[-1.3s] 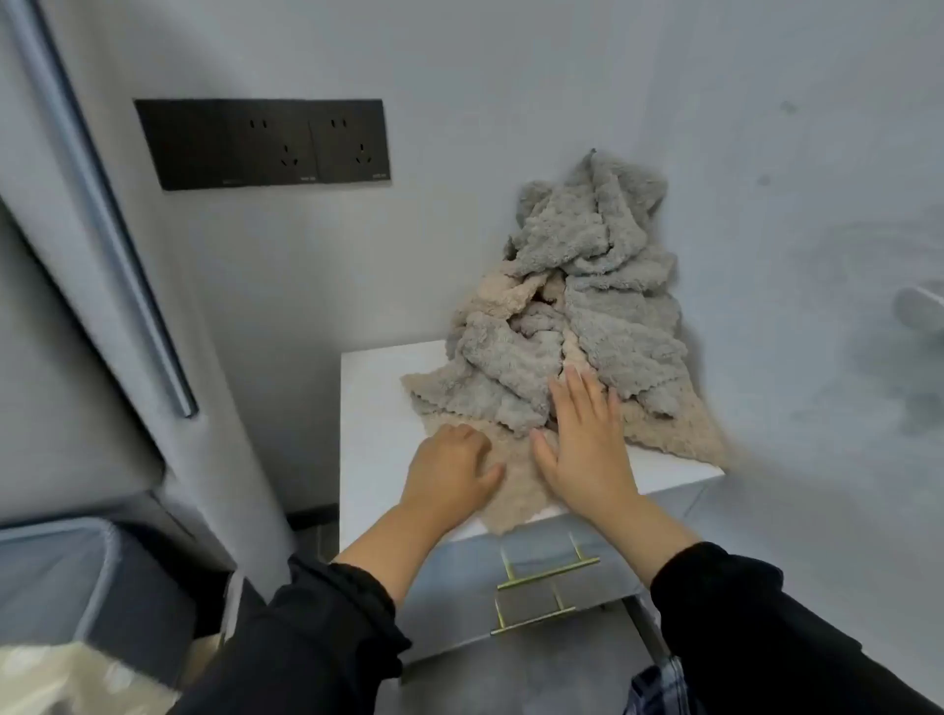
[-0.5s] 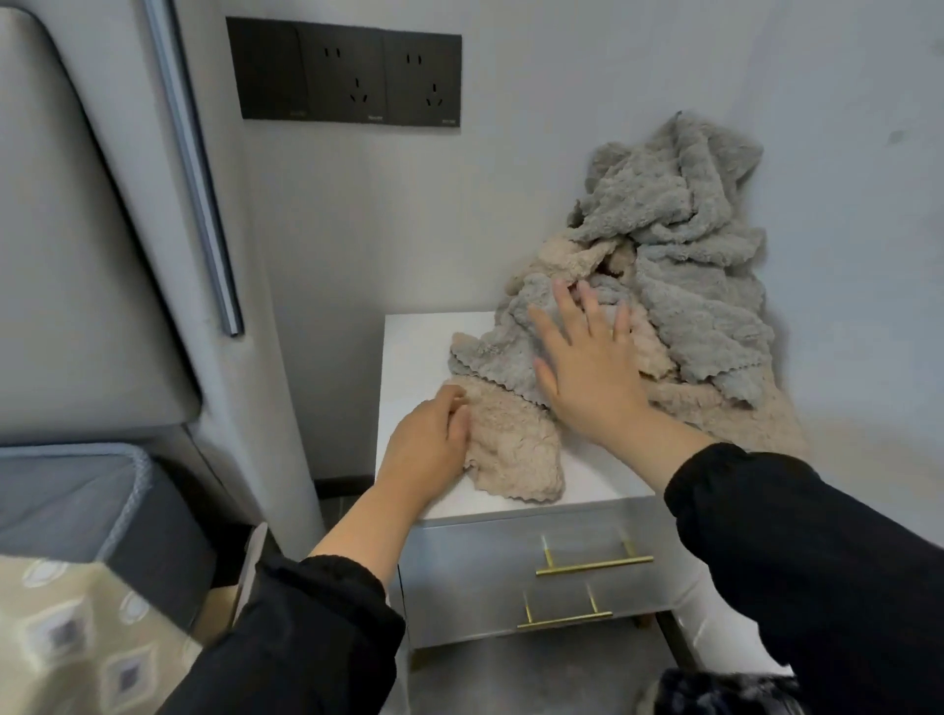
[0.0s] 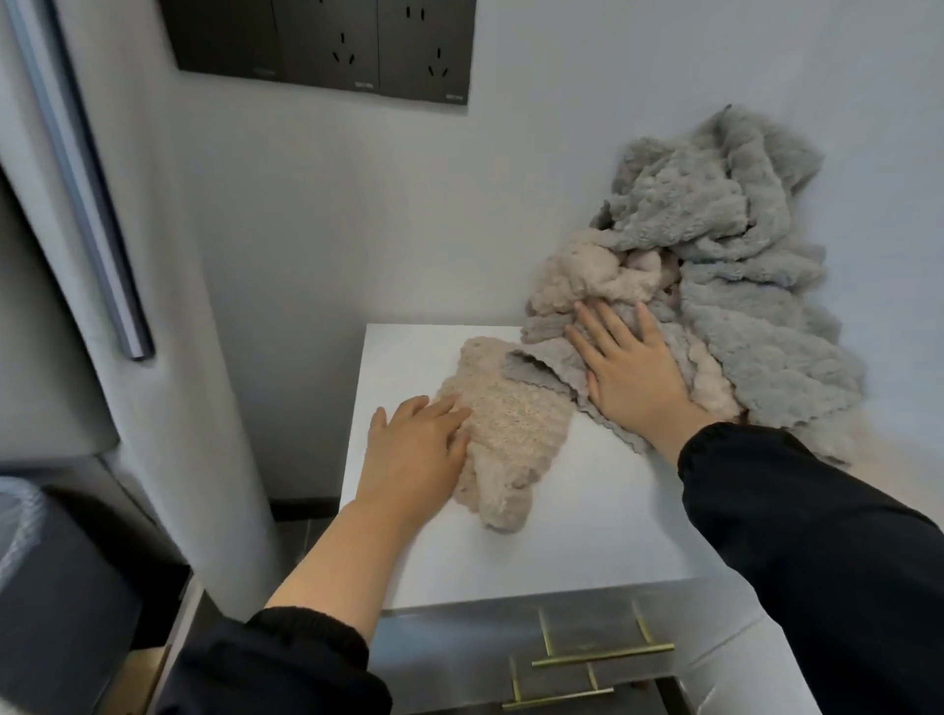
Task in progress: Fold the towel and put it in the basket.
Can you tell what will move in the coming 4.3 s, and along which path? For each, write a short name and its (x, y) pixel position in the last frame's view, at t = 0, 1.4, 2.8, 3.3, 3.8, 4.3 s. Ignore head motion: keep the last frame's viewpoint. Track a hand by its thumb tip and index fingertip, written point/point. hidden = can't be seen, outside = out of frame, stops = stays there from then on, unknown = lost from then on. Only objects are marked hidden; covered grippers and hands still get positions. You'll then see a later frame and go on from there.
beige textured towel: (506, 431) (484, 476) (539, 553) (541, 510) (543, 495) (539, 516)
grey textured towel: (602, 369) (641, 396) stops
left hand: (462, 423)/(471, 398) (465, 401)/(465, 425) (428, 407)/(435, 433) (403, 389)/(425, 378) (415, 387)/(422, 397) (377, 465)/(413, 467)
right hand: (588, 367)/(584, 331) (467, 582)/(507, 444) (698, 481)/(708, 499) (686, 399)/(672, 418) (667, 416)/(671, 407) (687, 509)/(695, 494)

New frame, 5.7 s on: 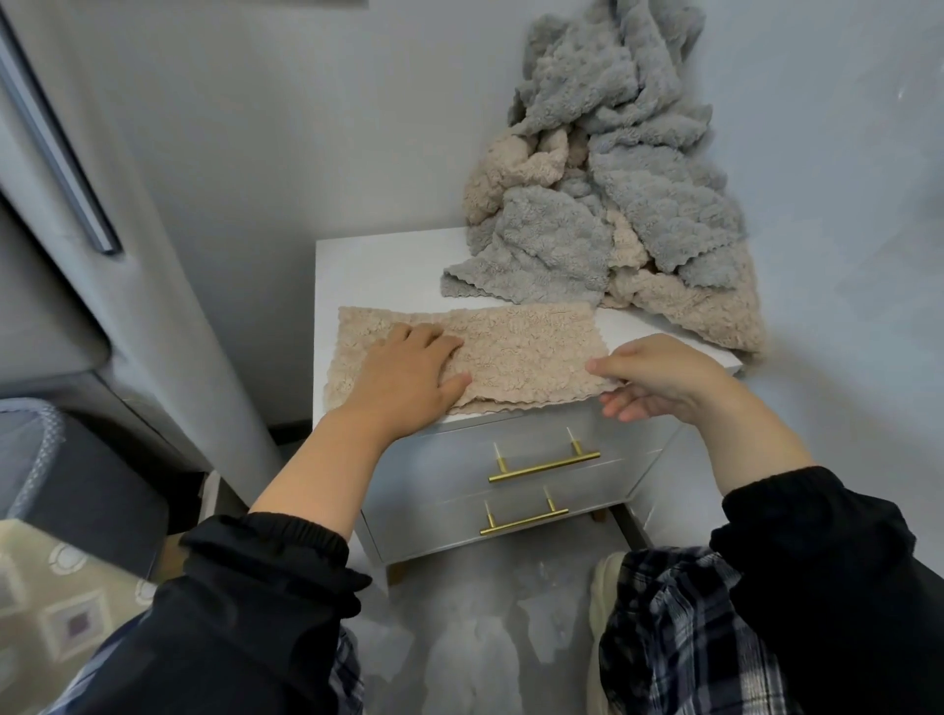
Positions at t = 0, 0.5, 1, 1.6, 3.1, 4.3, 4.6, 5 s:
beige textured towel: (479, 357) (502, 398) (544, 428) (506, 417) (483, 391) (482, 353) stops
left hand: (469, 369)/(460, 335) (506, 339)/(467, 290) (512, 361)/(514, 351) (456, 352)/(451, 356) (430, 330)/(433, 336) (420, 301)/(429, 291) (421, 312)/(428, 307) (438, 310)/(436, 323)
right hand: (584, 366)/(600, 380) (573, 332)/(585, 316) (564, 343)/(561, 314) (554, 336)/(590, 357) (514, 324)/(516, 315) (530, 303)/(524, 288) (540, 313)/(519, 295) (542, 322)/(521, 303)

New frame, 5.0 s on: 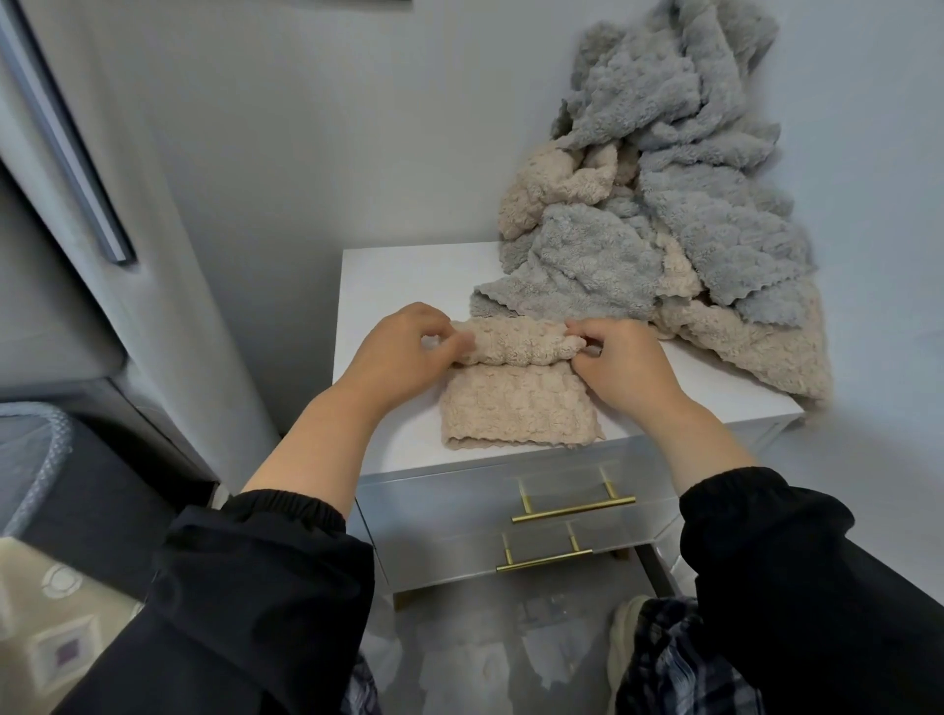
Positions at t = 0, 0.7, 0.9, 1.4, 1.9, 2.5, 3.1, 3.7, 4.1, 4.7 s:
beige textured towel: (518, 382) (517, 384) (516, 383) (515, 352) (515, 366) (519, 381) (521, 376) (538, 295) (590, 93) outside
left hand: (468, 334)/(464, 346) (472, 362)/(465, 328) (474, 363)/(460, 347) (469, 346)/(469, 317) (459, 373)/(468, 348) (489, 367)/(473, 373) (498, 389)/(469, 372) (512, 288)/(502, 265) (566, 103)/(558, 79) outside
right hand: (579, 352)/(557, 329) (555, 366)/(558, 312) (559, 367)/(548, 329) (568, 339)/(561, 318) (581, 364)/(552, 334) (548, 366)/(557, 377) (543, 390)/(546, 357) (549, 287)/(571, 271) (606, 82)/(627, 69) outside

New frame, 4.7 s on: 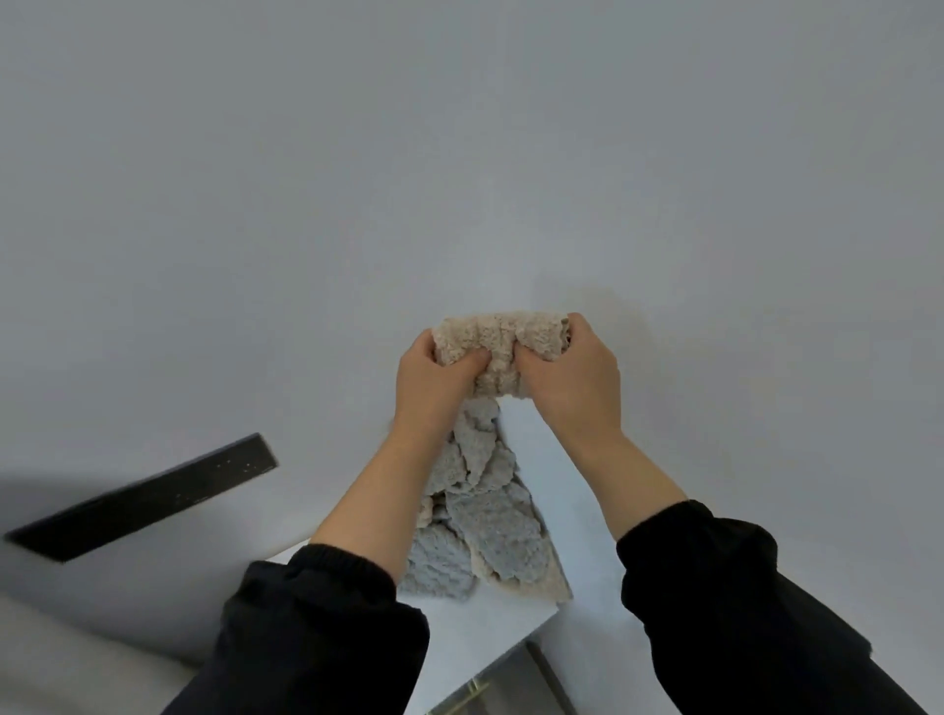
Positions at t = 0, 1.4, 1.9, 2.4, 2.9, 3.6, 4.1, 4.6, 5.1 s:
beige textured towel: (501, 348) hidden hidden hidden hidden hidden hidden outside outside

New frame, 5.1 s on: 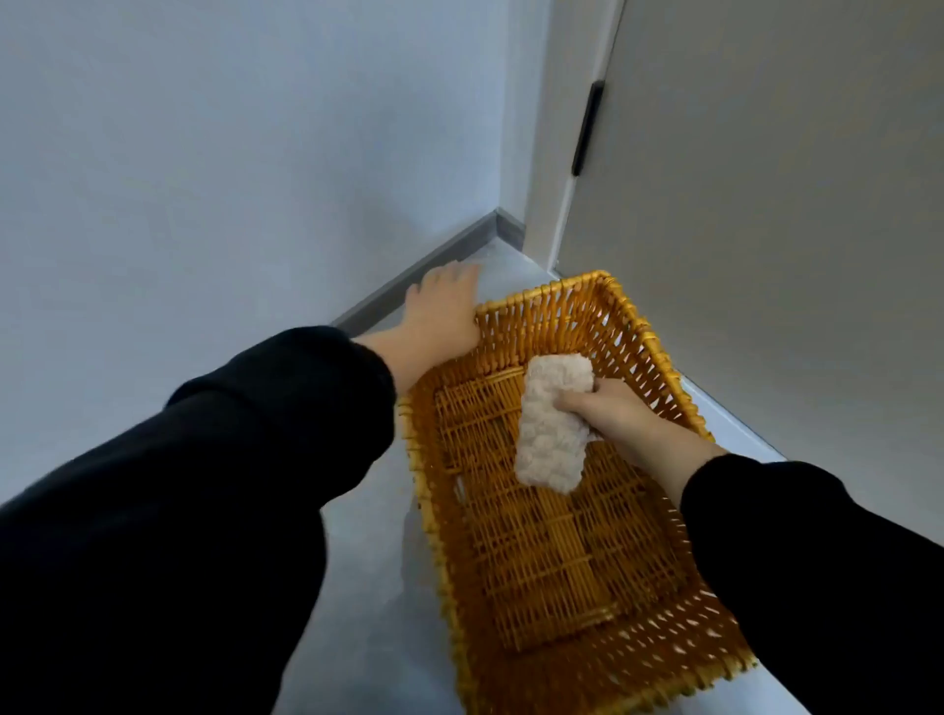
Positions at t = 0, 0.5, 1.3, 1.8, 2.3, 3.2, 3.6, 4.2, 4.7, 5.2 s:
beige textured towel: (553, 422) (497, 422) (483, 400) (483, 389) (483, 365) hidden hidden hidden hidden hidden
orange wicker basket: (561, 504) (555, 502) (548, 490) (549, 487) (542, 455) outside hidden hidden hidden hidden
left hand: (467, 321)/(472, 256) (444, 399)/(449, 392) (451, 378)/(454, 372) (443, 366)/(450, 367) (458, 393)/(445, 360) unknown
right hand: (553, 401)/(556, 392) (506, 394)/(501, 386) (499, 377)/(510, 350) (466, 414)/(481, 368) (669, 401)/(697, 360) unknown

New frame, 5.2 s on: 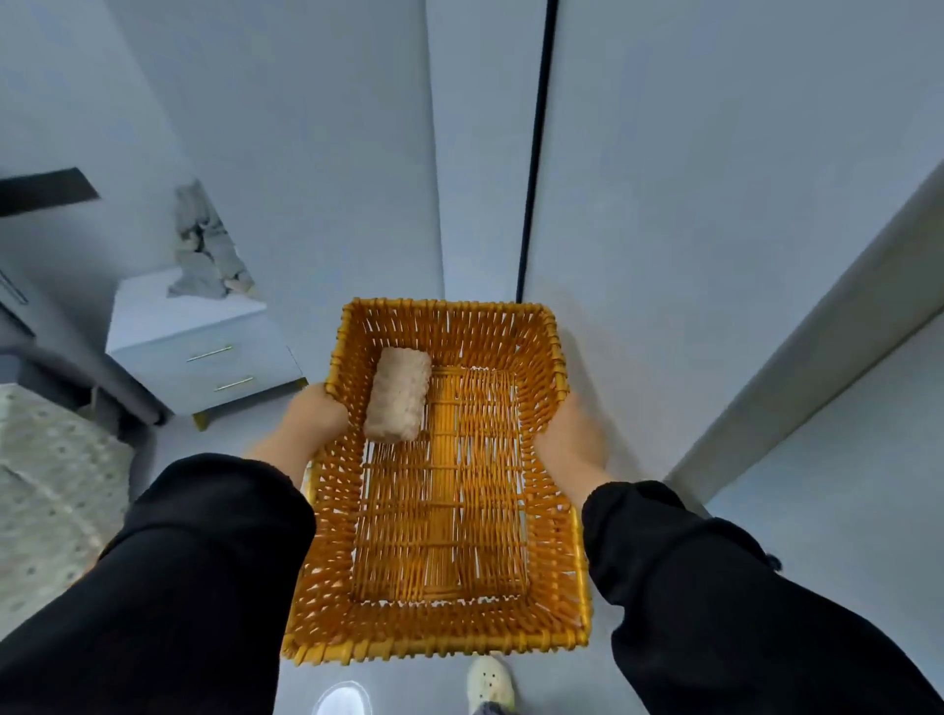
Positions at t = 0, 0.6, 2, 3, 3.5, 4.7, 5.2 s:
beige textured towel: (398, 394) (298, 257) (361, 292) (377, 407) (371, 407) (371, 407) hidden
orange wicker basket: (443, 482) (308, 309) (343, 331) (372, 445) (370, 445) (246, 308) (246, 308)
left hand: (340, 410)/(346, 409) (260, 271)/(266, 272) (341, 312)/(339, 312) (359, 416)/(360, 415) (352, 415)/(354, 417) (293, 154)/(319, 111) (131, 23)/outside
right hand: (547, 426)/(554, 406) (420, 291)/(427, 278) (391, 375)/(397, 377) (380, 476)/(380, 479) (370, 484)/(374, 486) (309, 135)/(333, 112) (144, 5)/outside

